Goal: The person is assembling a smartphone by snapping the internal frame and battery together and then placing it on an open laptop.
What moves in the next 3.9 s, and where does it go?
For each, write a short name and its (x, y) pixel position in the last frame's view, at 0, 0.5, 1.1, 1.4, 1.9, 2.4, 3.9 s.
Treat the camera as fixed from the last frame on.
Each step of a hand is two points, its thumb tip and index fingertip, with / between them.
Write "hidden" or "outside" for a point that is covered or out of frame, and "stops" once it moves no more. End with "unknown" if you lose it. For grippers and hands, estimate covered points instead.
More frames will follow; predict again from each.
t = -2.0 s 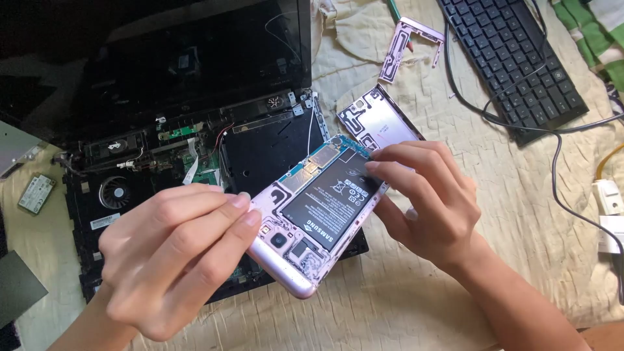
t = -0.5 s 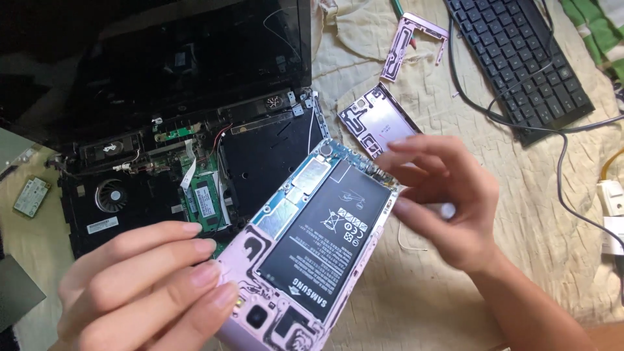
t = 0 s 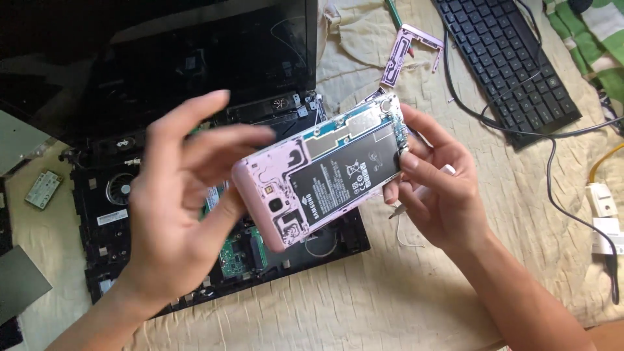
pink Samsung smartphone with exposed battery: (322, 171) (304, 157) (307, 166) (301, 157) (304, 159) (295, 169) (313, 170)
small white screwdriver: (425, 189) (406, 199) (404, 199) (402, 203) (405, 198) (416, 206) (392, 178)
left hand: (252, 182)/(219, 104) (220, 146)/(256, 132) (247, 160)/(269, 138) (241, 151)/(261, 129) (244, 155)/(260, 130) (293, 211)/(256, 118) (116, 171)/(108, 175)
right hand: (403, 163)/(393, 111) (373, 175)/(365, 156) (377, 173)/(371, 184) (403, 156)/(355, 169) (375, 170)/(364, 179) (371, 186)/(353, 178) (355, 177)/(346, 147)

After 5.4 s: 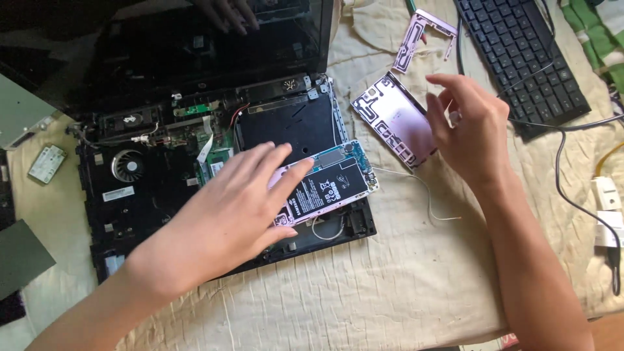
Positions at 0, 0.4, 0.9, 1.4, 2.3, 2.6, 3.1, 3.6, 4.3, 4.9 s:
pink Samsung smartphone with exposed battery: (317, 185) (314, 189) (299, 164) (301, 158) stops
pink U-shaped internal frame: (421, 39) (421, 39) (427, 45) (403, 75) (377, 116) (393, 143) (377, 146) (373, 146) (374, 150) (376, 156)
small white screwdriver: (454, 117) (428, 94) (429, 100) hidden hidden hidden hidden hidden hidden hidden
left hand: (291, 235)/(308, 160) (281, 226)/(305, 171) (262, 204)/(285, 154) (276, 200)/(288, 139) (273, 195)/(285, 149) (272, 196)/(284, 150) (273, 197)/(271, 169) (272, 195)/(272, 168) (274, 193)/(268, 181) (274, 193)/(270, 179)
right hand: (432, 93)/(428, 82) (399, 75)/(404, 42) (401, 80)/(408, 71) (408, 114)/(412, 90) (380, 141)/(384, 128) (371, 154)/(383, 143) (368, 167)/(369, 140) (383, 147)/(383, 121) (381, 152)/(385, 118) (384, 159)/(388, 116)

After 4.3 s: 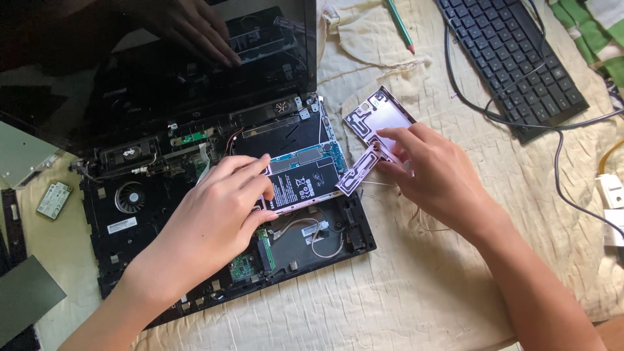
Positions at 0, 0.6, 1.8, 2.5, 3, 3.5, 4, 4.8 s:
pink U-shaped internal frame: (371, 166) (373, 172) (357, 180) (342, 170) (333, 167) (323, 161) stops
small white screwdriver: hidden hidden (416, 165) (414, 165) (402, 164) (400, 169) hidden hidden
left hand: (272, 217)/(266, 205) (273, 216)/(268, 203) (270, 216)/(269, 195) (271, 215)/(268, 199) (272, 217)/(271, 196) (271, 216)/(272, 192) (272, 216)/(272, 191) (270, 216)/(284, 174)
right hand: (377, 168)/(378, 134) (380, 175)/(381, 132) (370, 172)/(364, 145) (365, 173)/(356, 150) (358, 172)/(356, 139) (359, 186)/(351, 135) (351, 192)/(338, 155) (352, 188)/(337, 158)

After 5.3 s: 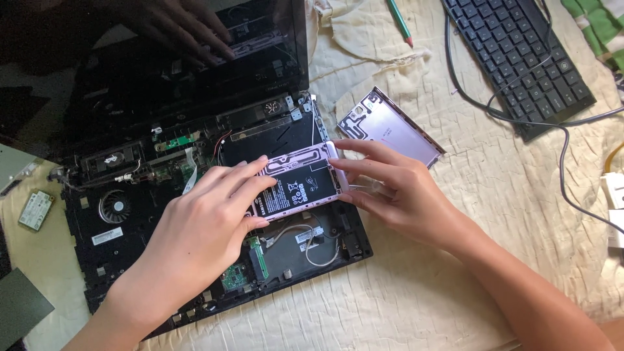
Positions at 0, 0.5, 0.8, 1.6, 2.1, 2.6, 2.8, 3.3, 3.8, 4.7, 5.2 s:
left hand: (261, 222)/(271, 179) (261, 225)/(270, 181) (261, 222)/(270, 174) (259, 224)/(270, 172) (257, 224)/(269, 178) (273, 224)/(271, 175) (277, 218)/(269, 177) (279, 216)/(286, 173) (270, 210)/(287, 179) (282, 217)/(286, 179) (284, 217)/(285, 177)

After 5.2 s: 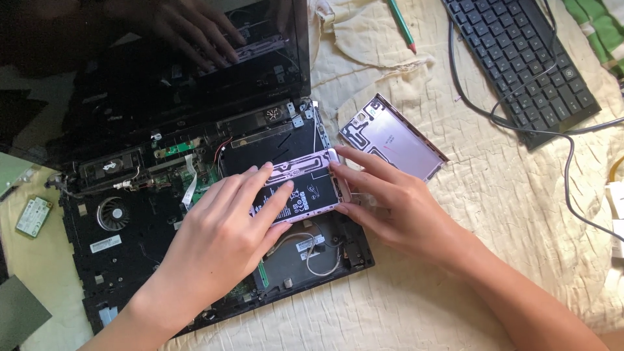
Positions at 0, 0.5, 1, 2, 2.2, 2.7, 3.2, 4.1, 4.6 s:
pink Samsung smartphone with exposed battery: (289, 192) (290, 193) (289, 192) (290, 201) (299, 211) (317, 246) (298, 263) (308, 281) (351, 220)
pink U-shaped internal frame: (310, 175) (310, 175) (310, 175) (312, 182) (325, 199) (346, 248) (325, 254) (343, 280) (288, 228)
small white screwdriver: hidden hidden hidden hidden hidden (429, 271) hidden hidden (469, 233)
left hand: (284, 225)/(286, 185) (285, 222)/(298, 180) (285, 218)/(299, 188) (290, 227)/(305, 193) (291, 229)/(305, 205) (303, 246)/(316, 218) (338, 324)/(334, 296) outside/(342, 316) (286, 245)/(275, 226)
right hand: (341, 210)/(328, 166) (342, 209)/(331, 168) (341, 210)/(331, 167) (359, 206)/(335, 185) (354, 197)/(339, 182) (370, 253)/(365, 250) (350, 284)/(350, 256) (368, 299)/(359, 285) (449, 206)/(430, 195)

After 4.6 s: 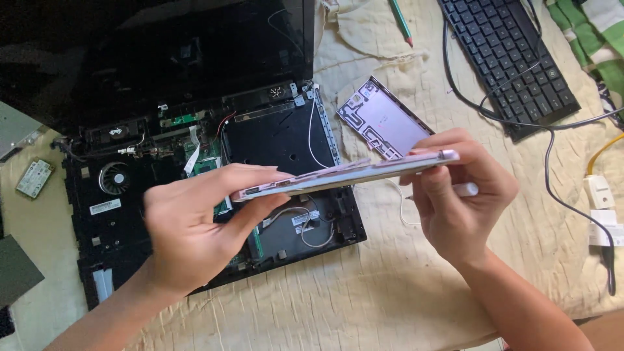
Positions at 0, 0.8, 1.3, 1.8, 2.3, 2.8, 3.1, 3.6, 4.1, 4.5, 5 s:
pink Samsung smartphone with exposed battery: (346, 175) (307, 224) (326, 223) (320, 230) stops
pink U-shaped internal frame: (288, 181) (286, 202) (297, 194) (288, 200) stops
left hand: (285, 196)/(276, 177) (337, 276)/(340, 266) (298, 254)/(299, 241) (297, 277)/(304, 262) (312, 279)/(310, 271) (311, 282)/(313, 275) (314, 283)/(313, 274) (313, 284)/(311, 275) (317, 283)/(310, 276) stops
right hand: (436, 164)/(420, 160) (354, 226)/(338, 218) (355, 220)/(351, 196) (345, 239)/(336, 207) (365, 246)/(342, 222) (362, 255)/(343, 227) (359, 260)/(343, 229) (364, 261)/(344, 230) (362, 259)/(345, 228) stops

